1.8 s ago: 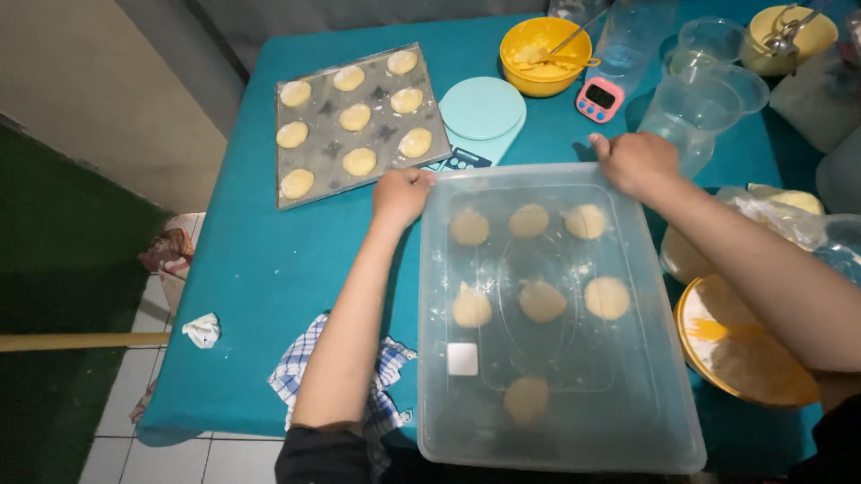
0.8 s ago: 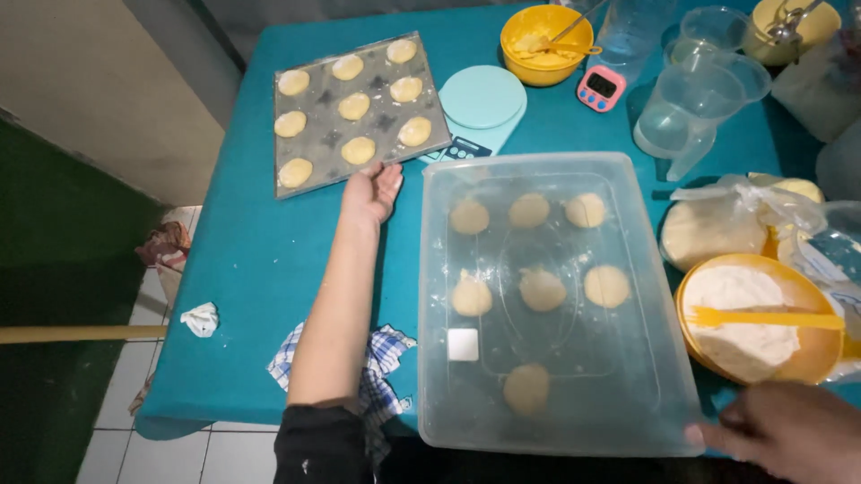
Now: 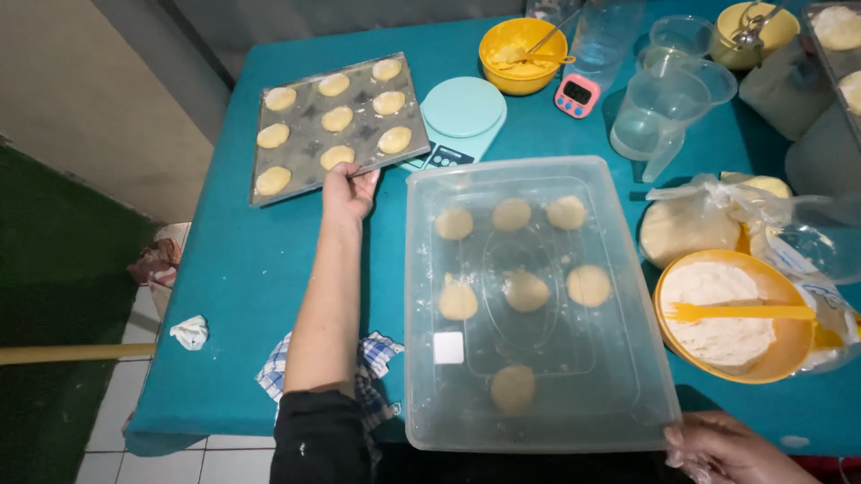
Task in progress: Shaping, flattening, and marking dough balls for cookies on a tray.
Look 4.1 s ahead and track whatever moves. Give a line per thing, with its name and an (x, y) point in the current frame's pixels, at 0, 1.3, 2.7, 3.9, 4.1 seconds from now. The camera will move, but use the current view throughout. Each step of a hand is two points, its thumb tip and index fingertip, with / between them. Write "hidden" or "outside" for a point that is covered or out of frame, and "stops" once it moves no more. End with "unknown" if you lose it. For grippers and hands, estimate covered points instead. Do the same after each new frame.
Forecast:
large translucent lidded container with dough balls: (531, 298) (531, 293) (528, 304) (315, 292) (312, 264)
metal baking tray with nine dough balls: (336, 125) (343, 128) (339, 130) (253, 75) (257, 109)
left hand: (354, 164)/(361, 158) (685, 423)/(667, 412) (351, 182)/(360, 178) (238, 181)/(243, 180) (237, 219)/(245, 216)
right hand: (664, 418)/(685, 453) (665, 427)/(686, 465) (665, 406)/(671, 410) (428, 298)/(428, 302) (394, 256)/(395, 259)

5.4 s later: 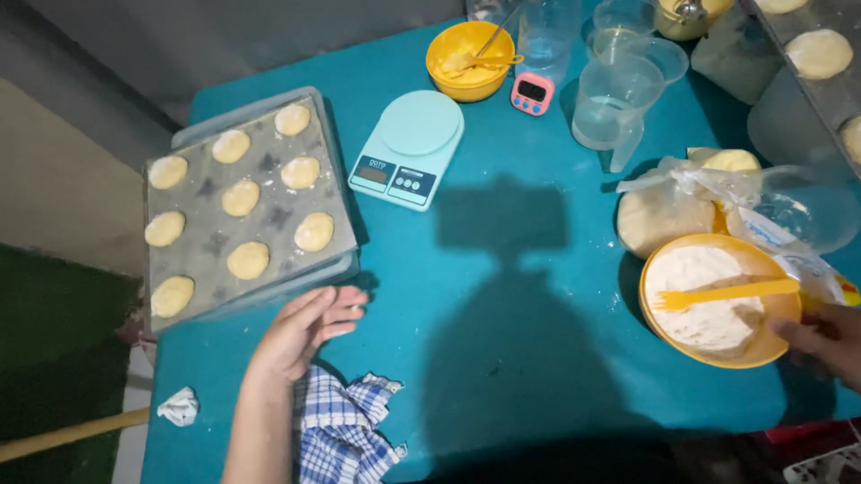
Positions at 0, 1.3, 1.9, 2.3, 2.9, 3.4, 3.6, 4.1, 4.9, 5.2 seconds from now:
yellow bowl of flour with a yellow fork: (717, 300) (508, 305) (471, 306) (439, 290) (427, 286) stops
small clear plastic bowl: (796, 210) (796, 210) (752, 288) (641, 291) (560, 306) (576, 302) stops
left hand: (329, 289)/(353, 292) (470, 299)/(471, 257) (423, 280)/(416, 280) (493, 303)/(485, 284) (524, 304)/(518, 251) (529, 311)/(526, 255) (540, 310)/(534, 262) (552, 308)/(548, 299) (539, 300)/(573, 295) (537, 300)/(571, 290)
right hand: (774, 331)/(784, 343) (611, 267)/(614, 260) (799, 265)/(806, 272) (695, 285)/(702, 272) (565, 284)/(560, 278) (565, 309)/(564, 298) (571, 296)/(573, 302) (569, 313)/(569, 307) (574, 315)/(565, 305) (571, 322)/(559, 302)

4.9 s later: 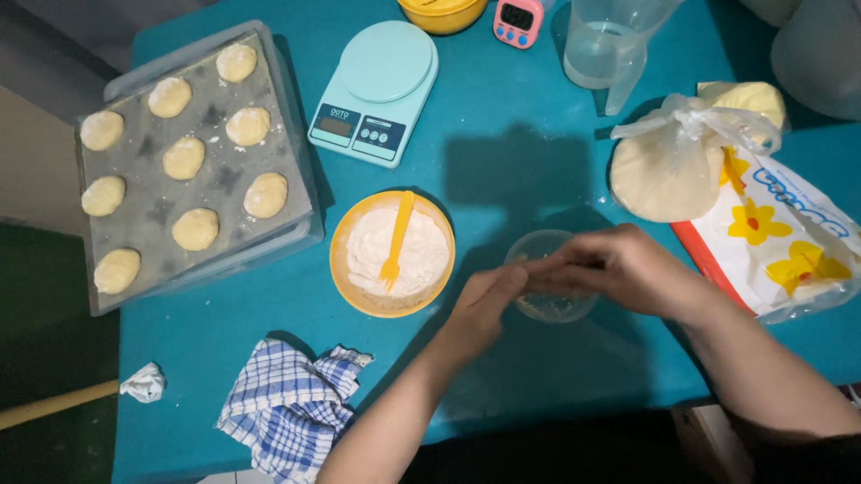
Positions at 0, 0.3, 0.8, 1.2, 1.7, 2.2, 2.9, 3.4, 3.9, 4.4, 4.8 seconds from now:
left hand: (519, 270)/(559, 261) (515, 271)/(556, 256) (519, 273)/(553, 249) (507, 267)/(538, 235) (506, 269)/(533, 230) (486, 260)/(519, 226) (489, 263)/(526, 239) (493, 270)/(525, 235) (534, 302)/(547, 261) (520, 303)/(544, 260) (550, 296)/(555, 261)
right hand: (561, 281)/(551, 270) (557, 289)/(545, 265) (554, 282)/(541, 264) (556, 294)/(536, 261) (550, 292)/(529, 256) (557, 289)/(528, 240) (557, 300)/(551, 270) (558, 285)/(563, 276) (562, 287)/(575, 284) (557, 296)/(560, 289) (574, 273)/(547, 286)

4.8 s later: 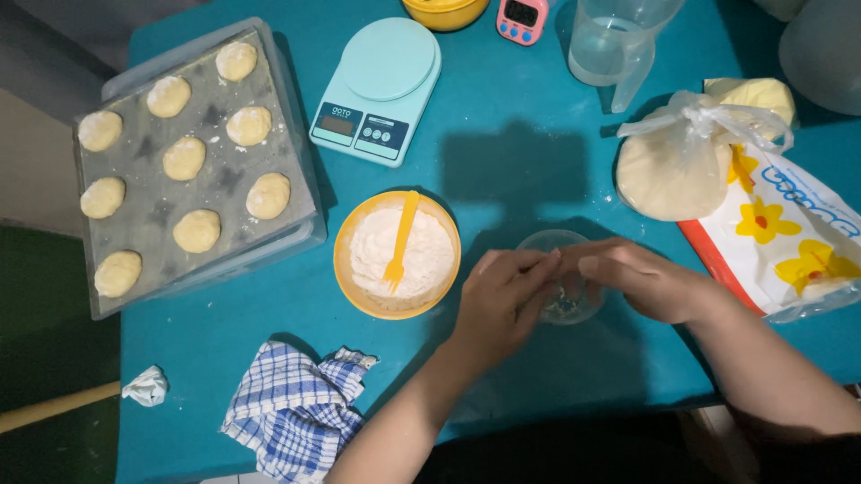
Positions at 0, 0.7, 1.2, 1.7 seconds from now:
left hand: (555, 291)/(560, 255) (543, 288)/(555, 270) (547, 291)/(572, 264) (543, 288)/(574, 268)
right hand: (579, 268)/(552, 281) (568, 289)/(553, 265) (568, 283)/(569, 272) (579, 274)/(572, 277)

